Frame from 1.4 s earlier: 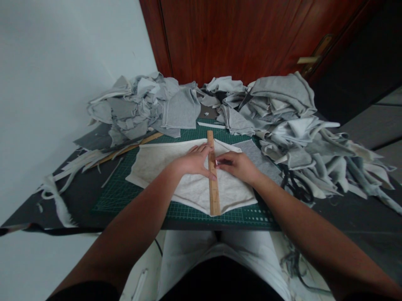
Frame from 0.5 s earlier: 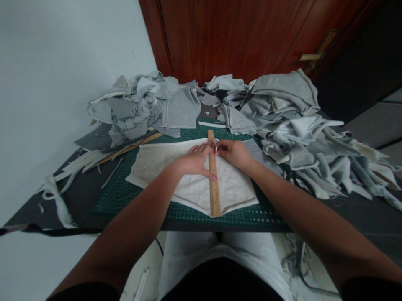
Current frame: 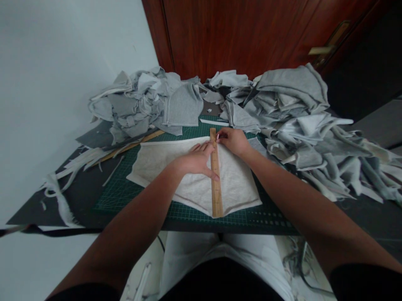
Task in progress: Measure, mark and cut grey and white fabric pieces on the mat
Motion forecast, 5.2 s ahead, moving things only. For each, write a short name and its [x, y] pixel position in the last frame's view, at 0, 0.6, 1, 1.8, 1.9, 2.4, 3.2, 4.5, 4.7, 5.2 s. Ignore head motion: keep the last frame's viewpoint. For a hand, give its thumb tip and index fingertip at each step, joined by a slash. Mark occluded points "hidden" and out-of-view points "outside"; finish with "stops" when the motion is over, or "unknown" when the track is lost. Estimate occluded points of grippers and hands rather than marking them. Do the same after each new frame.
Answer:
pink tailor's chalk: [218, 137] [219, 126] [222, 144] [221, 152] [220, 152] [222, 164] [223, 193] [226, 217] [227, 217] [255, 218]
right hand: [218, 141]/[216, 138] [219, 129]/[218, 126] [219, 149]/[219, 147] [219, 155]/[218, 153] [219, 156]/[217, 154] [221, 167]/[217, 165] [224, 198]/[219, 195] [228, 220]/[221, 219] [228, 222]/[221, 221] [260, 223]/[254, 218]

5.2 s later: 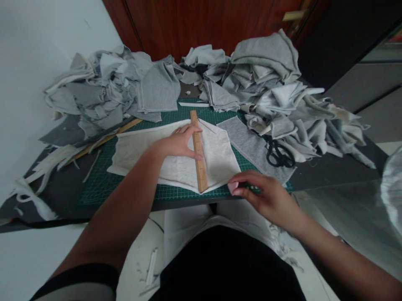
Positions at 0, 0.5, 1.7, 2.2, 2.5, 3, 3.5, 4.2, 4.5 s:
wooden ruler: [199, 150] [191, 151] [173, 148] [174, 151] [176, 153] [176, 153] [176, 153] [182, 147] [179, 148]
pink tailor's chalk: [234, 186] hidden [334, 158] stops
black scissors: [275, 150] [275, 150] [275, 150] [273, 147] [274, 145] [287, 172] [254, 243] [272, 228] [268, 245]
large white fabric piece: [174, 159] [174, 159] [175, 160] [169, 163] [165, 165] [168, 166] [178, 166] [182, 163] [182, 163]
left hand: [201, 159]/[201, 133] [194, 150]/[196, 141] [183, 161]/[184, 153] [192, 192]/[194, 191] [195, 196]/[200, 192] [211, 186]/[214, 187] [206, 193]/[207, 192] [185, 172]/[183, 164] [183, 169]/[179, 157]
right hand: [237, 188]/[232, 185] [331, 158]/[335, 163] [234, 172]/[229, 154] [275, 160]/[278, 154] [272, 156]/[282, 159] [298, 182]/[290, 184] [259, 280]/[251, 257] [275, 255]/[267, 251] [280, 276]/[264, 262]

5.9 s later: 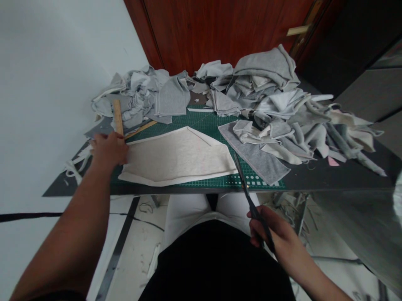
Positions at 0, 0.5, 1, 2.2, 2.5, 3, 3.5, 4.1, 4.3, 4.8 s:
black scissors: [252, 205] [249, 201] [244, 206] [219, 210] [224, 214] [221, 215] [219, 216] [220, 214] [220, 214] [217, 209]
large white fabric piece: [176, 157] [176, 157] [176, 157] [184, 149] stops
thin white fabric strip: [200, 137] [202, 136] [199, 129] hidden hidden hidden hidden hidden hidden hidden
left hand: [131, 143]/[127, 138] [190, 131]/[195, 127] [196, 135]/[197, 134] [201, 171]/[203, 169] [206, 175]/[208, 174] stops
right hand: [249, 216]/[246, 220] [248, 215]/[249, 222] [248, 218]/[243, 229] [214, 219]/[216, 231] [221, 226]/[222, 238] [217, 231]/[216, 238] [216, 234]/[213, 236] [218, 234]/[217, 245] [218, 229]/[216, 240] [211, 221]/[216, 233]

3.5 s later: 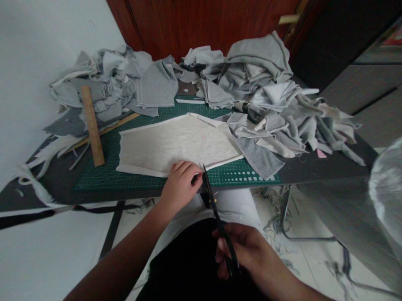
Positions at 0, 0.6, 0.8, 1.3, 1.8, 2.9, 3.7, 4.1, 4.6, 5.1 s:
black scissors: [218, 219] [219, 217] [219, 216] [216, 212] [214, 212] [210, 205] [207, 196] [206, 194] [205, 191] [202, 187]
right hand: [218, 242]/[212, 241] [219, 241]/[217, 250] [219, 235]/[216, 244] [211, 228]/[216, 237] [205, 230]/[214, 235] [202, 217]/[211, 226] [200, 206]/[209, 216] [198, 203]/[207, 212] [196, 199]/[204, 207] [195, 196]/[204, 206]

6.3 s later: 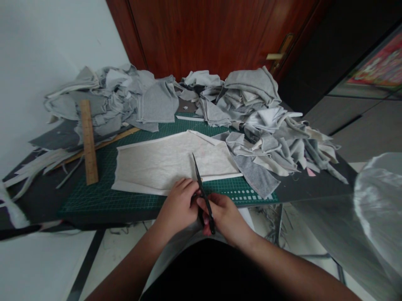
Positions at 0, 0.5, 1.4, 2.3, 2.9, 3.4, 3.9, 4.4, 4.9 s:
black scissors: [203, 191] [201, 187] [199, 178] [195, 167] [193, 160] [192, 158] [190, 155] [188, 154] [187, 151]
large white fabric piece: [175, 162] [174, 163] [174, 163] [172, 162] [170, 163] [168, 163] [166, 163] [163, 162] [159, 164]
right hand: [196, 197]/[201, 209] [192, 191]/[199, 206] [189, 180]/[198, 199] [188, 170]/[196, 186] [189, 164]/[194, 177] [186, 160]/[192, 171] [182, 155]/[189, 167] [181, 153]/[187, 164] [182, 150]/[185, 160]

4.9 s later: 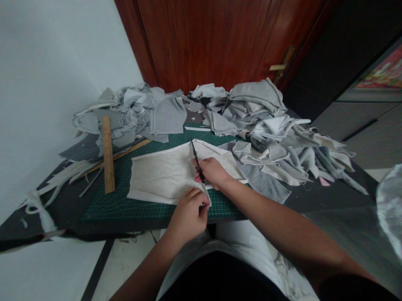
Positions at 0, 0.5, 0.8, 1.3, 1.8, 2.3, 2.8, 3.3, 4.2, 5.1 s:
black scissors: [197, 161] [196, 158] [196, 158] [203, 160] [248, 156] [280, 160] [275, 163] [289, 173] hidden hidden
large white fabric piece: [171, 173] [168, 173] [167, 173] [168, 174] [167, 177] [171, 178] [159, 184] [170, 192] [213, 227] [300, 272]
left hand: [204, 206]/[208, 209] [204, 206]/[208, 209] [204, 206]/[208, 209] [204, 206]/[208, 209] [209, 208]/[210, 210] [203, 210]/[205, 204] [149, 217]/[152, 214] [182, 216]/[181, 219] [204, 218]/[196, 203] [160, 253]/[157, 237]
right hand: [191, 159]/[195, 169] [189, 154]/[194, 164] [192, 157]/[193, 164] [197, 162]/[201, 168] [242, 163]/[249, 170] [281, 174]/[286, 172] [283, 178]/[281, 172] [196, 236]/[183, 214] [257, 193]/[245, 195] unknown

